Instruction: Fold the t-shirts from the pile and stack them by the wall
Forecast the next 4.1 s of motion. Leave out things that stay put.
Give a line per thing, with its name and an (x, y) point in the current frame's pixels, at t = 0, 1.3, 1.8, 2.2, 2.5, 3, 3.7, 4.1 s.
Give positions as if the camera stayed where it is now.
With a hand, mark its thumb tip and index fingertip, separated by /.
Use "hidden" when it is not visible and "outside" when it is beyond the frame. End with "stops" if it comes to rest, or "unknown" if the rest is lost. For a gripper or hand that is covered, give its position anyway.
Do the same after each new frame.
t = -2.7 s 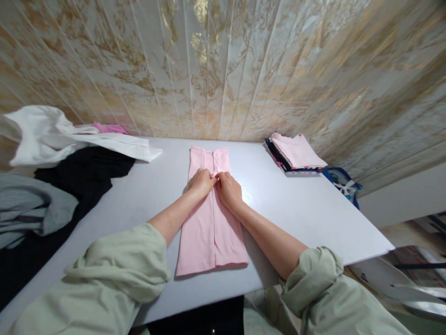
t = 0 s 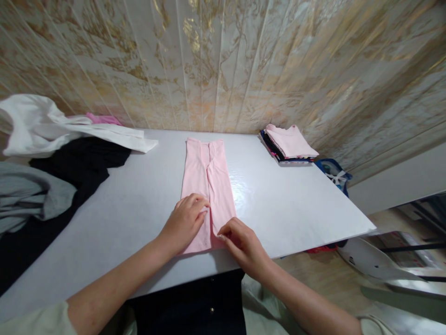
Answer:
left hand: (205, 212)/(212, 210) (214, 213)/(218, 214) (211, 214)/(214, 219) (216, 233)/(215, 217) (214, 237)/(214, 218) (202, 213)/(199, 192) (196, 156)/(196, 149) (197, 150)/(197, 142)
right hand: (223, 236)/(221, 240) (222, 239)/(219, 237) (220, 242)/(213, 243) (227, 228)/(217, 226) (211, 196)/(206, 183) (199, 180)/(195, 168) (210, 154)/(211, 146) (204, 148)/(206, 141)

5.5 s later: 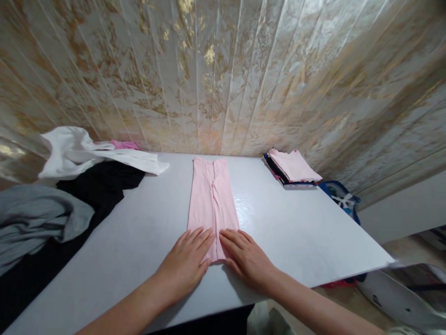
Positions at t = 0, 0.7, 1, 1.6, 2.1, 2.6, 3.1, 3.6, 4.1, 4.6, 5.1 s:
pink Snoopy t-shirt: (213, 207) (214, 212) (213, 212) (214, 210) (213, 211) (214, 210) (213, 207) (213, 208) (213, 208) (211, 230) (213, 222)
left hand: (208, 257)/(216, 235) (191, 278)/(201, 270) (190, 271)/(198, 274) (196, 261)/(200, 264) (207, 268)/(216, 263) (209, 237)/(209, 247) (203, 244)/(208, 242) (207, 243)/(212, 237) (199, 254)/(211, 241) (206, 279)/(208, 294) (208, 205)/(211, 208)
right hand: (227, 259)/(218, 238) (245, 268)/(236, 267) (241, 261)/(235, 265) (233, 268)/(219, 255) (226, 262)/(216, 261) (226, 239)/(224, 241) (232, 240)/(227, 239) (226, 253)/(215, 236) (225, 249)/(217, 241) (235, 273)/(230, 278) (227, 210)/(220, 203)

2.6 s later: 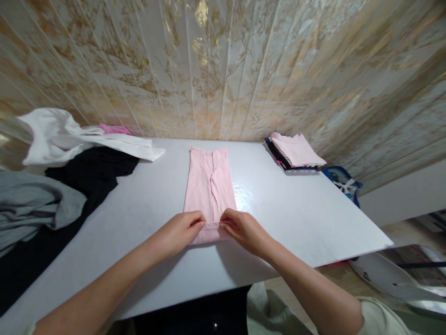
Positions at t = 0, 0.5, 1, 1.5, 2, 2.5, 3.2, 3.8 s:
pink Snoopy t-shirt: (210, 196) (210, 194) (210, 194) (210, 194) (207, 217) (209, 209) (207, 206) (207, 198)
left hand: (206, 224)/(206, 234) (199, 231)/(205, 229) (204, 229)/(209, 224) (196, 240)/(208, 227) (202, 265)/(204, 279) (204, 192)/(207, 195) (191, 179)/(190, 176) (188, 170)/(187, 167)
right hand: (224, 226)/(221, 228) (230, 226)/(224, 225) (223, 239)/(212, 223) (223, 235)/(214, 227) (232, 259)/(226, 264) (224, 196)/(217, 189) (225, 182)/(223, 181) (222, 170)/(221, 170)

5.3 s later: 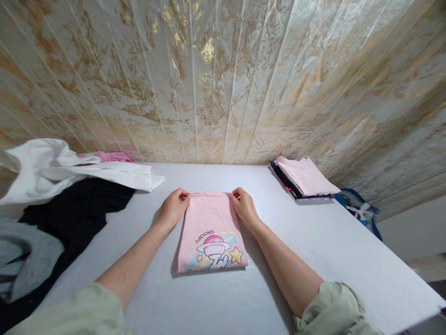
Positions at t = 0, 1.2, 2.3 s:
left hand: (188, 198)/(188, 198) (210, 207)/(214, 197) (194, 193)/(194, 194)
right hand: (231, 195)/(231, 197) (218, 205)/(213, 194) (231, 193)/(233, 196)

